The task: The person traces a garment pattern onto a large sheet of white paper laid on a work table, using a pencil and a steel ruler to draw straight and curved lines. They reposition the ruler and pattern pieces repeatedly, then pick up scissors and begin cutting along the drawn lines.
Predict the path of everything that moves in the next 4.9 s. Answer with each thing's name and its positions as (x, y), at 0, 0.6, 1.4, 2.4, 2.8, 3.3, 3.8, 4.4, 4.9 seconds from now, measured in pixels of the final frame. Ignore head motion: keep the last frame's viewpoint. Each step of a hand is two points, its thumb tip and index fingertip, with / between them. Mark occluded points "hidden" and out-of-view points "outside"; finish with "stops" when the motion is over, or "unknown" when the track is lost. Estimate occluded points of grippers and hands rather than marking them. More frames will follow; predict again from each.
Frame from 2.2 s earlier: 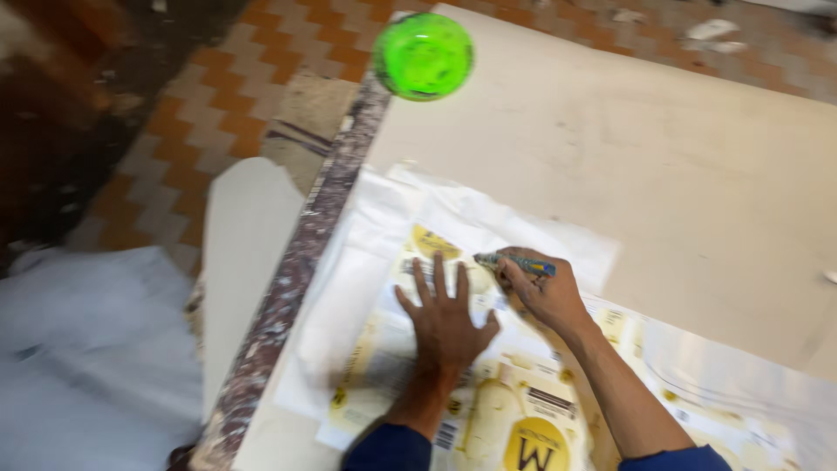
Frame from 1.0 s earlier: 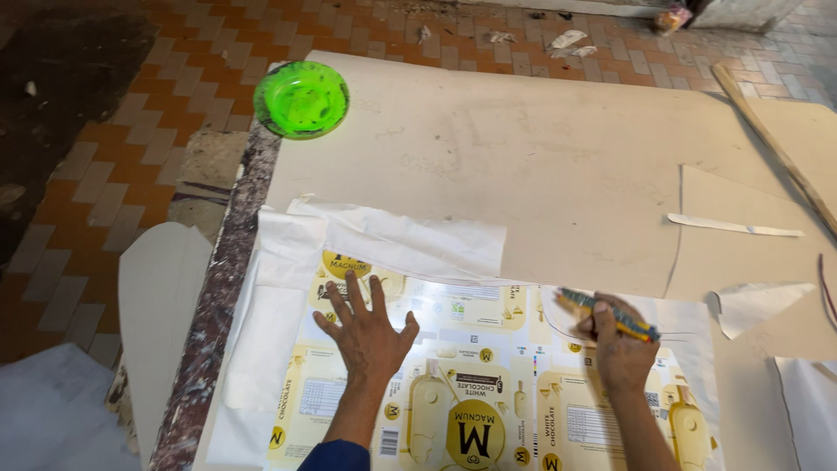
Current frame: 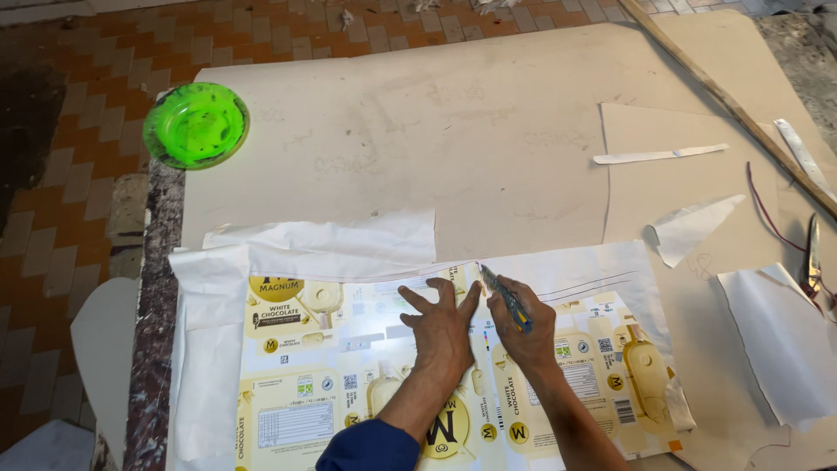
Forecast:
taped bundle of pens and pencils: (506, 297) (604, 355) (644, 325) (644, 333) (640, 344) (634, 319) (631, 318) (697, 415) (676, 413)
left hand: (464, 347)/(473, 281) (461, 343)/(473, 283) (476, 329)/(466, 270) (475, 336)/(463, 278) (493, 337)/(466, 278) stops
right hand: (493, 295)/(499, 277) (596, 349)/(605, 325) (645, 351)/(664, 322) (643, 351)/(666, 326) (646, 357)/(663, 336) (669, 307)/(642, 297) (660, 306)/(640, 300) (727, 394)/(702, 382) (697, 400)/(705, 389)

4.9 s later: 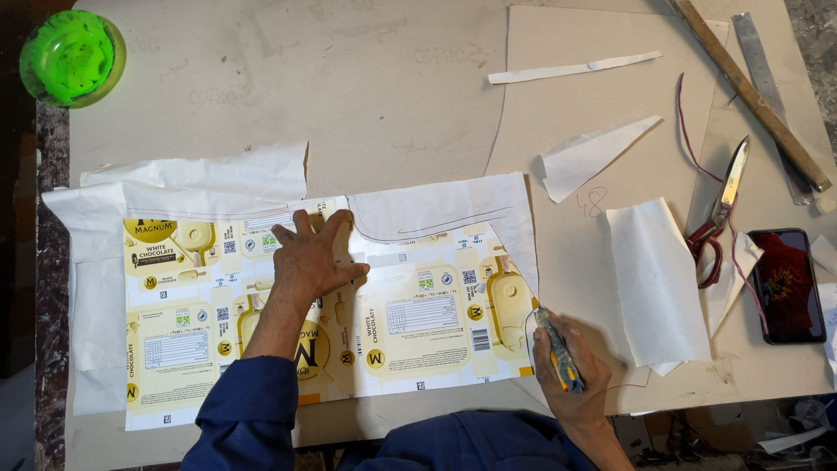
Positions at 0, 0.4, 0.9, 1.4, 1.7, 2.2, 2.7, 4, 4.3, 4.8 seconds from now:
taped bundle of pens and pencils: (558, 348) (560, 348) (546, 375) (563, 340) (543, 296) (548, 294) (659, 162) (578, 123) stops
Magnum-printed cardboard pattern template: (330, 311) (330, 311) (330, 311) (330, 311) (330, 311) (340, 298) (461, 66) (438, 63) stops
steel ruler: (772, 107) (772, 107) (772, 107) (772, 107) (772, 107) (772, 107) (772, 107) (772, 107) (794, 78) (799, 86)
left hand: (367, 272)/(344, 214) (366, 273)/(344, 215) (366, 273)/(344, 215) (363, 272)/(343, 213) (363, 272)/(333, 212) (299, 262)/(259, 238) (339, 310)/(315, 274) (388, 320)/(362, 281) (391, 318)/(370, 282) (390, 317)/(364, 278)
right hand: (537, 335)/(549, 325) (534, 333)/(564, 313) (524, 365)/(535, 340) (545, 343)/(548, 308) (506, 308)/(533, 280) (521, 287)/(542, 278) (638, 144)/(673, 130) (761, 181)/(799, 190) (772, 177)/(806, 166) (739, 191)/(792, 168)

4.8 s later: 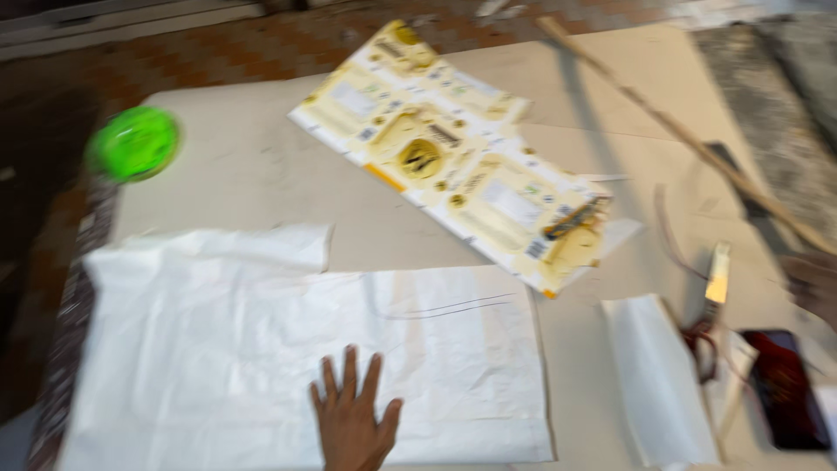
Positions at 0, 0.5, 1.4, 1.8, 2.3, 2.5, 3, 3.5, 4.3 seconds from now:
steel ruler: (758, 209) (431, 387) (318, 418) (328, 407) (334, 398) (336, 396) (330, 400) stops
left hand: (398, 397)/(376, 355) (385, 399)/(364, 359) (360, 369)/(355, 324) (368, 387)/(362, 338) (375, 380)/(366, 332) (377, 379)/(367, 332) (373, 379)/(365, 331) (371, 377)/(360, 330) (365, 381)/(358, 330)
right hand: (726, 290)/(771, 271) (477, 452)/(485, 440) outside outside outside stops

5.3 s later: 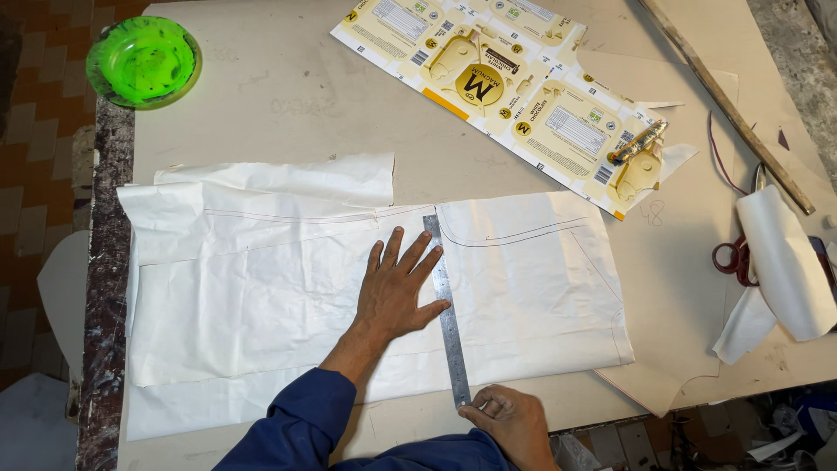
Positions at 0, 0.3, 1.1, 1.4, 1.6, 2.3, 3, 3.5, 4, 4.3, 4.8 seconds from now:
steel ruler: (447, 311) (447, 312) (448, 311) (447, 310) (447, 310) (448, 310) (447, 311) (483, 348) (570, 332) stops
left hand: (447, 307)/(438, 250) (448, 306)/(437, 251) (448, 307)/(438, 250) (448, 307)/(438, 250) (450, 306)/(438, 249) (450, 304)/(440, 248) (448, 306)/(438, 250) (475, 306)/(457, 258) (513, 296)/(504, 255) (586, 336)/(578, 278) (593, 336)/(570, 267)
right hand: (462, 412)/(475, 406) (463, 412)/(475, 410) (463, 411)/(475, 410) (463, 411)/(476, 410) (463, 410)/(476, 409) (463, 411)/(476, 410) (458, 410)/(479, 399) (512, 426)/(529, 424) (604, 413)/(605, 405) (603, 412)/(603, 413) (603, 413)/(613, 432)

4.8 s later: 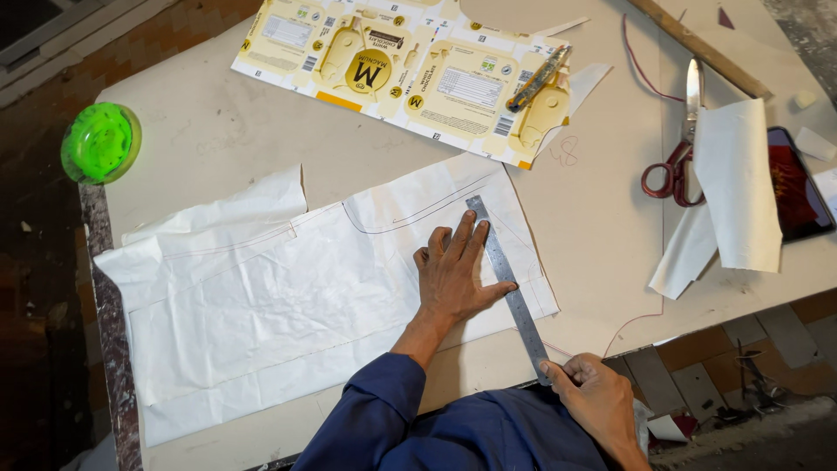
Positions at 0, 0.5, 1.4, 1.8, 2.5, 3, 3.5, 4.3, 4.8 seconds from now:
taped bundle of pens and pencils: (538, 79) (538, 79) (538, 79) (538, 79) (538, 79) (538, 79) (528, 76) (560, 146) (565, 181)
wide curled white scrap: (740, 183) (740, 183) (738, 179) outside (790, 152) (669, 42) (675, 74) stops
narrow folded white scrap: (685, 251) (685, 251) (685, 251) (685, 251) (808, 221) (801, 52) (766, 106) stops
right hand: (544, 366)/(563, 383) (544, 367)/(562, 385) (713, 256)/(780, 223) outside (796, 199)/(824, 200) (650, 104)/(667, 59) (540, 78)/(538, 65) (539, 153)/(547, 147) (541, 179)/(542, 180)

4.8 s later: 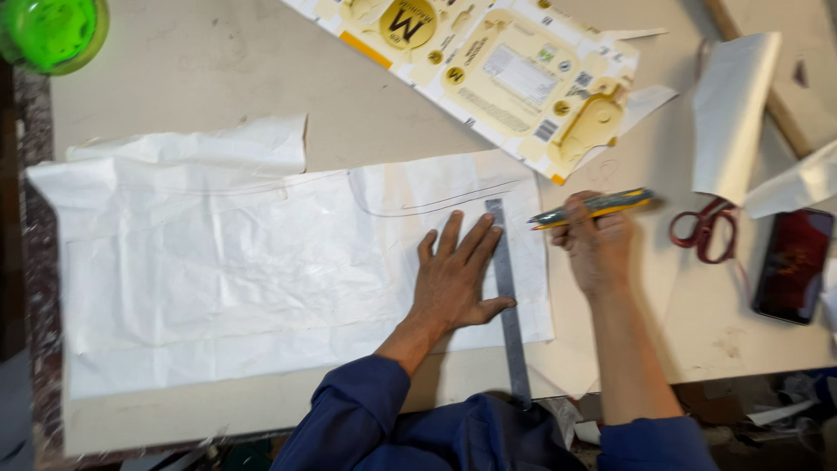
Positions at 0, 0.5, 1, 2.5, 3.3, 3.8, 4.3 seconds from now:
taped bundle of pens and pencils: (594, 208) (564, 235) (564, 238) (571, 241) stops
right hand: (572, 202)/(571, 202) (550, 227)/(555, 227) (554, 232)/(555, 229) stops

